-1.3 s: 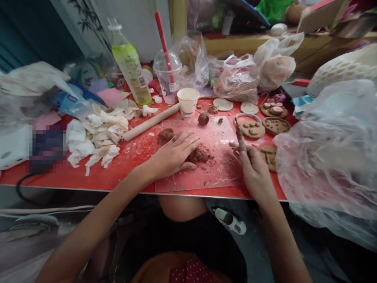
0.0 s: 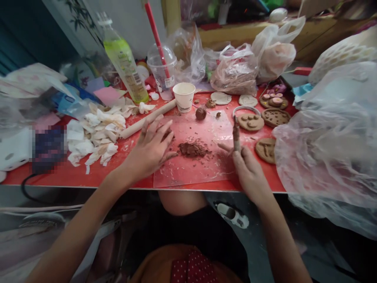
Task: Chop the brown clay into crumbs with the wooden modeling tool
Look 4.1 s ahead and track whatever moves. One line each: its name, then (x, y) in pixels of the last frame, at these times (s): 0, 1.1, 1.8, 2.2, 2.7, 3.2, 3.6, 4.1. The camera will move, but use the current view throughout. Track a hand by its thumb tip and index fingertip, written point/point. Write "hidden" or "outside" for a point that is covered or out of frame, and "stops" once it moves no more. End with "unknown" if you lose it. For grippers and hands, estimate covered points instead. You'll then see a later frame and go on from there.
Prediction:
wooden modeling tool: (237, 141) (205, 147) (206, 146) (205, 146) (205, 146) (204, 148) (202, 147) (223, 141)
left hand: (178, 153)/(179, 134) (187, 158)/(189, 145) (178, 160)/(178, 147) (176, 156)/(180, 150) (167, 147)/(183, 149) (156, 160)/(173, 154) (170, 157)/(183, 152) (201, 157)/(194, 133)
right hand: (231, 151)/(226, 155) (203, 153)/(201, 141) (204, 155)/(203, 143) (204, 155)/(201, 139) (204, 155)/(200, 140) (203, 155)/(200, 143) (202, 155)/(198, 140) (219, 151)/(218, 136)

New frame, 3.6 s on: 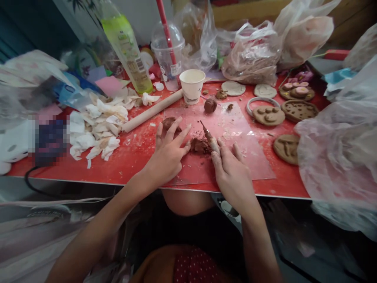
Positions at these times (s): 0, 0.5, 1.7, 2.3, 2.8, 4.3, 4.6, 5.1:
wooden modeling tool: (212, 143) (238, 136) (250, 134) (250, 136) (252, 136) (245, 139) stops
pile of brown clay crumbs: (200, 146) (206, 147) (207, 143) (212, 146) hidden (201, 148) (202, 142) (203, 140)
left hand: (175, 154)/(190, 148) (210, 154)/(203, 127) (212, 142)/(205, 118) (213, 143)/(210, 122) (205, 141)/(213, 122) (200, 152)/(217, 147) (201, 148)/(211, 142) (205, 144)/(207, 137)
right hand: (213, 152)/(207, 136) (233, 148)/(230, 131) (244, 147)/(235, 127) (243, 148)/(236, 129) (249, 147)/(248, 125) (241, 148)/(236, 130) (239, 149)/(233, 132) (239, 149)/(232, 134)

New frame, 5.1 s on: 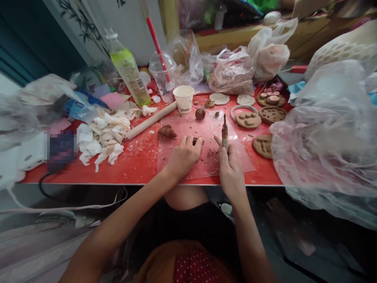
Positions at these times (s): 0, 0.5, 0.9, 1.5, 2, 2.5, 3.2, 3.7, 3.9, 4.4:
pile of brown clay crumbs: (194, 142) (188, 147) stops
left hand: (197, 146)/(199, 141) (168, 113)/(169, 103) (173, 131)/(175, 115) (190, 150)/(188, 142) (191, 141)/(188, 137) (201, 150)/(184, 142) (198, 147)/(192, 146) (168, 126)/(168, 113) (175, 135)/(172, 118) (184, 143)/(176, 115)

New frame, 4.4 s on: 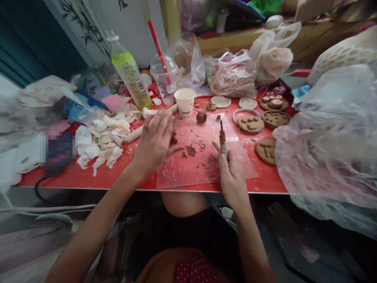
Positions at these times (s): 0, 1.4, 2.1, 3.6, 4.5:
left hand: (185, 147)/(178, 119) (195, 156)/(189, 140) (192, 142)/(192, 143) (165, 131)/(164, 126) (169, 133)/(171, 132)

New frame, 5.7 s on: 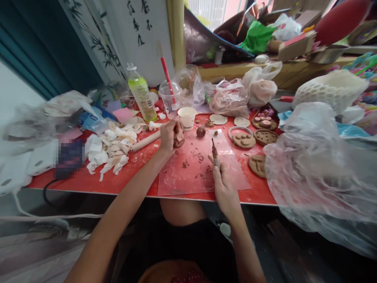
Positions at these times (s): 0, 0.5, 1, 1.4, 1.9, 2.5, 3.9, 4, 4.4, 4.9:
large brown clay lump: (177, 135) (178, 141) (178, 140) (180, 131) (173, 137) (173, 127) (163, 138) (163, 138) (172, 129) (167, 137)
left hand: (178, 116)/(177, 133) (179, 127)/(181, 127) (182, 139)/(179, 138) (187, 139)/(185, 131) (183, 126)/(176, 128) (178, 125)/(175, 123) (166, 118)/(162, 135) (165, 121)/(160, 137) (168, 120)/(175, 114) (173, 125)/(172, 126)

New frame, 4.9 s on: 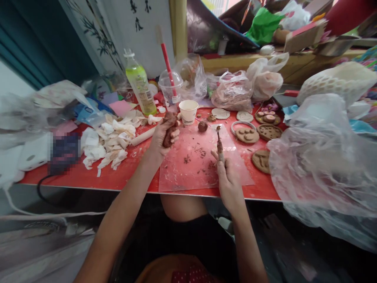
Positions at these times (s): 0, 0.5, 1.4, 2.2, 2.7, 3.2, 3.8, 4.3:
wooden modeling tool: (220, 153) (220, 153) (224, 155) (227, 154) (228, 153) (228, 153) (228, 153) hidden
large brown clay lump: (169, 130) (171, 137) (169, 137) (190, 111) (182, 116) (175, 120) (200, 126) (206, 132)
left hand: (175, 117)/(175, 119) (173, 111)/(171, 131) (170, 112)/(172, 125) (181, 77)/(188, 85) (206, 121)/(203, 114) (173, 97)/(178, 122) (198, 108)/(202, 105) unknown
right hand: (219, 162)/(213, 153) (218, 162)/(212, 154) (223, 161)/(219, 159) (203, 92)/(188, 114) (201, 106)/(182, 128) (188, 116)/(161, 132) (212, 108)/(198, 120) (209, 99)/(206, 121)

